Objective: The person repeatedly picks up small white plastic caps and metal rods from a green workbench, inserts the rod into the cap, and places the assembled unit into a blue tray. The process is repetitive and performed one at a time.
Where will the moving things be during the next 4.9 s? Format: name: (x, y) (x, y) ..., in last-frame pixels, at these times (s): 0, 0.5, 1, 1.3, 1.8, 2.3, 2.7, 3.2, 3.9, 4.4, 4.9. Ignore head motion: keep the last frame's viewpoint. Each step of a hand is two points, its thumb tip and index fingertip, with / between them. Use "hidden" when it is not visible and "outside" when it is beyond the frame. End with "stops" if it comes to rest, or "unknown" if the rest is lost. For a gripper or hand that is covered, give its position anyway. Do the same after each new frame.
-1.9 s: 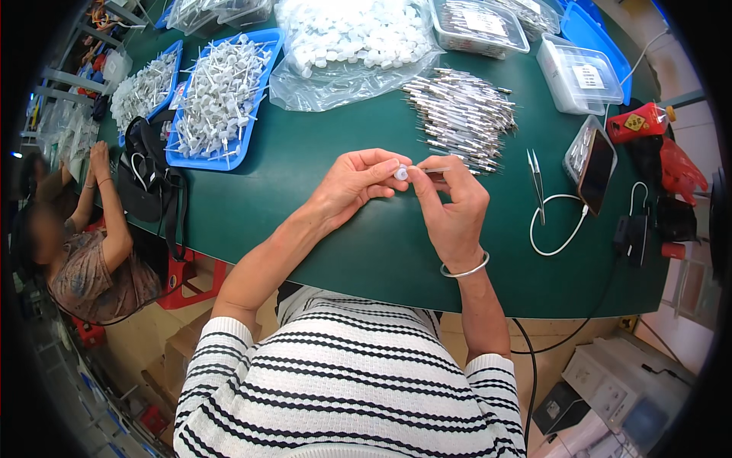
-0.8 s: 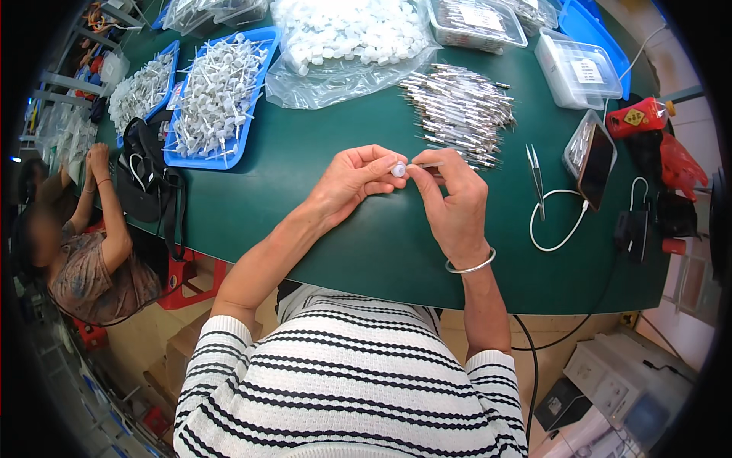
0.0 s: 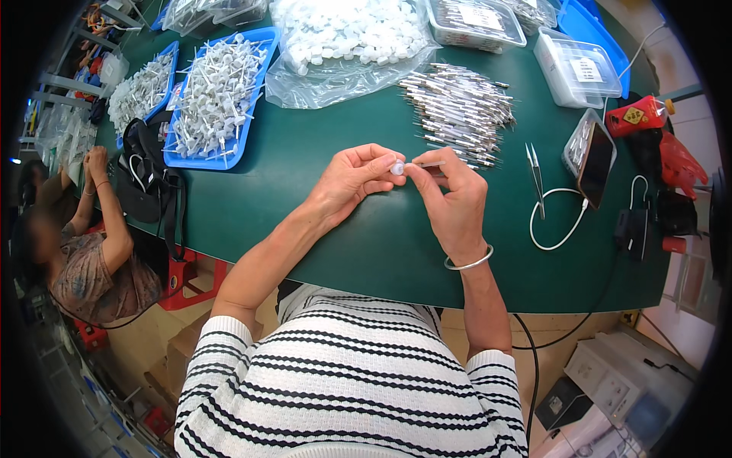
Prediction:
small white plastic cap: (397, 167) (397, 167) (397, 169) (394, 160) (400, 161) (399, 164) (401, 166) (402, 169) (405, 173) (399, 188) (399, 194)
thin metal rod: (424, 164) (428, 162) (423, 166) (419, 168) (414, 167) (412, 170) (409, 169) (409, 175) hidden hidden hidden
left hand: (389, 156)/(399, 159) (390, 155)/(401, 160) (390, 155)/(401, 161) (385, 151)/(394, 150) (391, 162)/(399, 147) (389, 166)/(398, 153) (391, 169)/(396, 156) (392, 177)/(398, 164) (389, 177)/(394, 164) (395, 185)/(402, 175) (406, 187)/(398, 184)
right hand: (412, 167)/(421, 165) (412, 165)/(422, 166) (407, 167)/(416, 166) (410, 169)/(419, 154) (414, 171)/(421, 170) (413, 173)/(418, 178) (410, 171)/(415, 175) (410, 174)/(410, 178) (411, 177)/(402, 173) (406, 188)/(396, 186) (404, 194)/(393, 192)

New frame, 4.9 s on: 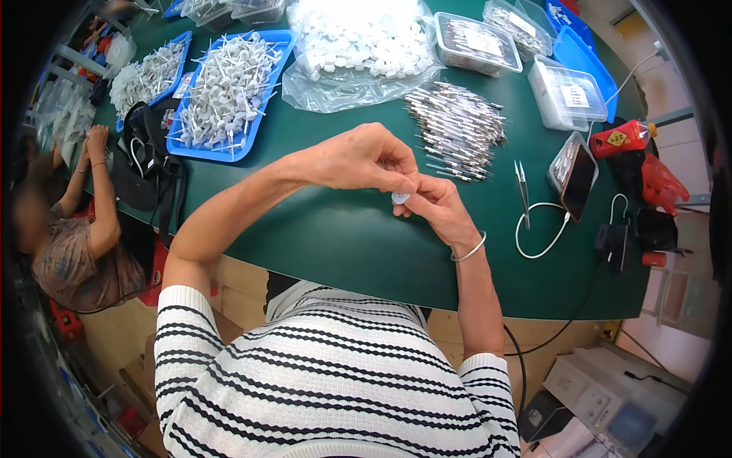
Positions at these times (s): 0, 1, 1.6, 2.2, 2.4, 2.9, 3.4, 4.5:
thin metal rod: hidden hidden (446, 156) (438, 157) (438, 157) (436, 158) (437, 162) (430, 167)
left hand: (409, 190)/(401, 188) (191, 80)/(188, 69) (335, 59)/(335, 54) (391, 158)/(402, 151) (389, 159)/(397, 157) (392, 165)/(402, 157) (388, 157)/(401, 157) (386, 158)/(402, 162)
right hand: (404, 198)/(393, 196) (472, 188)/(475, 184) (449, 158)/(443, 150) (438, 160)/(436, 151) (435, 162)/(433, 152) (433, 161)/(431, 151) (423, 167)/(432, 159) (416, 169)/(423, 163)

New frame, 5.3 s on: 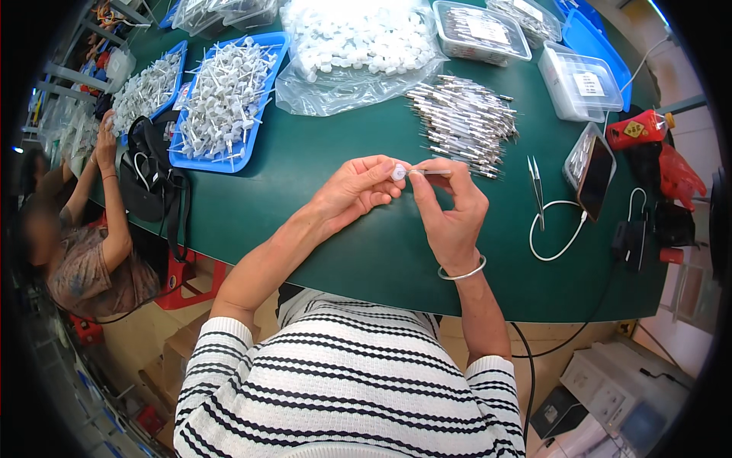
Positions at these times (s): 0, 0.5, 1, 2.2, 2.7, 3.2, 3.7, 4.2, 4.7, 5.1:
small white plastic cap: (398, 172) (399, 172) (399, 172) (397, 172) (394, 169) (399, 169) (398, 175) (400, 176) (402, 182) (406, 186)
thin metal rod: (431, 172) (431, 172) (431, 172) (428, 173) (419, 178) (414, 177) (409, 181) (411, 181) hidden hidden
left hand: (390, 158)/(406, 168) (389, 158)/(405, 168) (389, 159)/(405, 168) (390, 159)/(403, 169) (388, 162)/(399, 160) (390, 175)/(398, 157) (390, 180)/(396, 164) (391, 185)/(394, 167) (396, 192)/(399, 176) (401, 202)/(403, 181)

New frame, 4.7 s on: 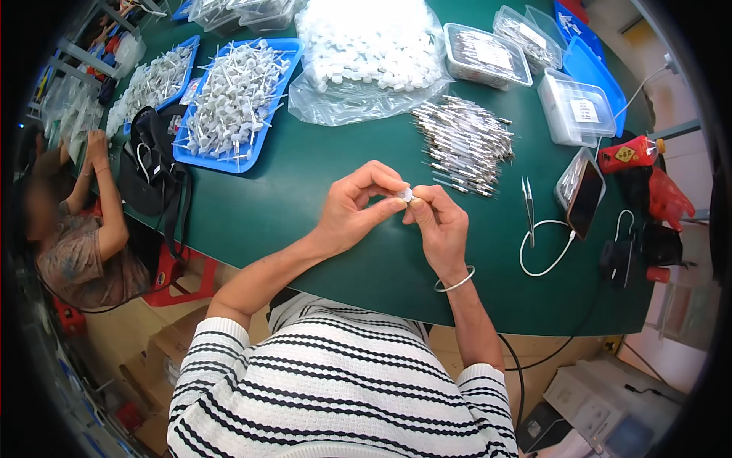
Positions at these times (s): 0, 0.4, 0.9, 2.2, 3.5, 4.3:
left hand: (399, 204)/(403, 189) (404, 214)/(407, 194) (393, 205)/(400, 200) (211, 96)/(206, 95) (408, 181)/(417, 170) (397, 181)/(405, 170)
right hand: (412, 201)/(407, 201) (416, 201)/(403, 202) (411, 208)/(398, 212) (465, 191)/(465, 188) (440, 180)/(435, 172) (439, 185)/(445, 174)

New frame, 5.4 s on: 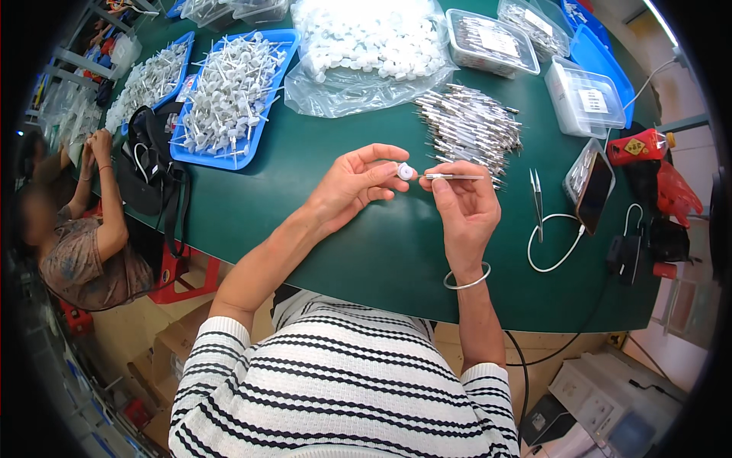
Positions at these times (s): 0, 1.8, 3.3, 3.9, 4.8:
thin metal rod: (452, 176) (439, 182) (433, 184) stops
left hand: (392, 163)/(405, 159) (395, 164)/(410, 174) stops
right hand: (437, 181)/(444, 169) (423, 184)/(432, 178) (419, 190)/(427, 181) (420, 193)/(427, 182) (415, 188)/(423, 181)

